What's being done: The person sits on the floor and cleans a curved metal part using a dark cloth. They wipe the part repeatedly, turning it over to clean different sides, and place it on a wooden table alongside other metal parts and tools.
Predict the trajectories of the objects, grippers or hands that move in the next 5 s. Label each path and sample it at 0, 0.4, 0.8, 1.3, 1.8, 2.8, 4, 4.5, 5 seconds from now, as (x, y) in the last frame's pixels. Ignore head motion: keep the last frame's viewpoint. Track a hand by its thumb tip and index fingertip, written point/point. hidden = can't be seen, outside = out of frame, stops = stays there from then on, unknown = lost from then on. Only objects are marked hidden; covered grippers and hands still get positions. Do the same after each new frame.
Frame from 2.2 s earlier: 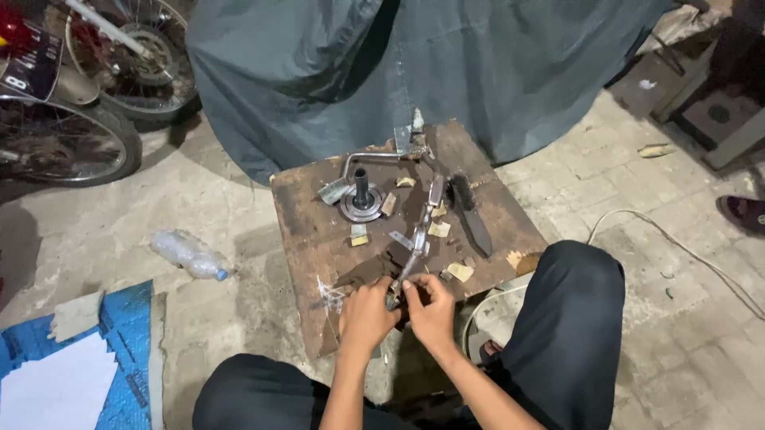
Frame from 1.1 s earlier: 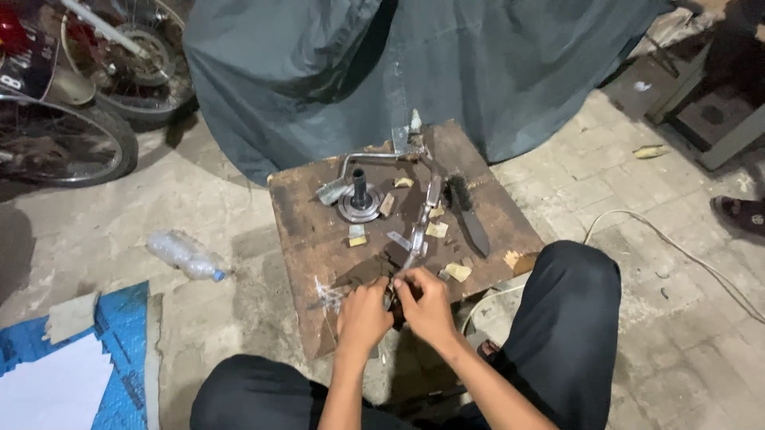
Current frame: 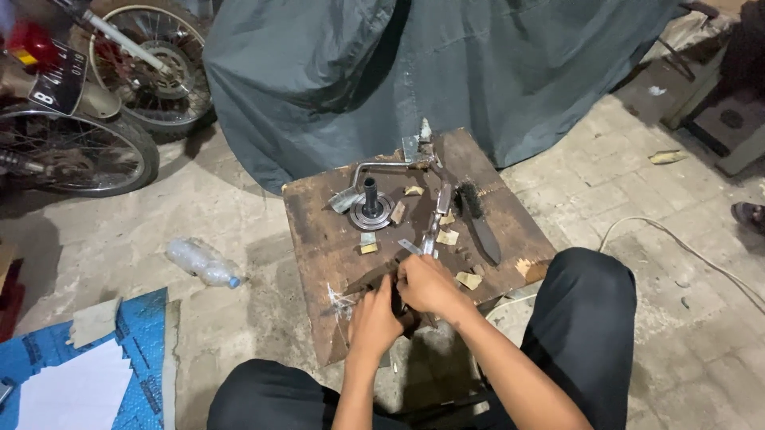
left hand: (403, 315)/(387, 278) (406, 313)/(387, 277) (381, 311)/(387, 275) (382, 313)/(390, 292) (395, 307)/(391, 291) (389, 308)/(387, 290) (406, 316)/(391, 289) (398, 316)/(391, 279) (394, 316)/(390, 287)

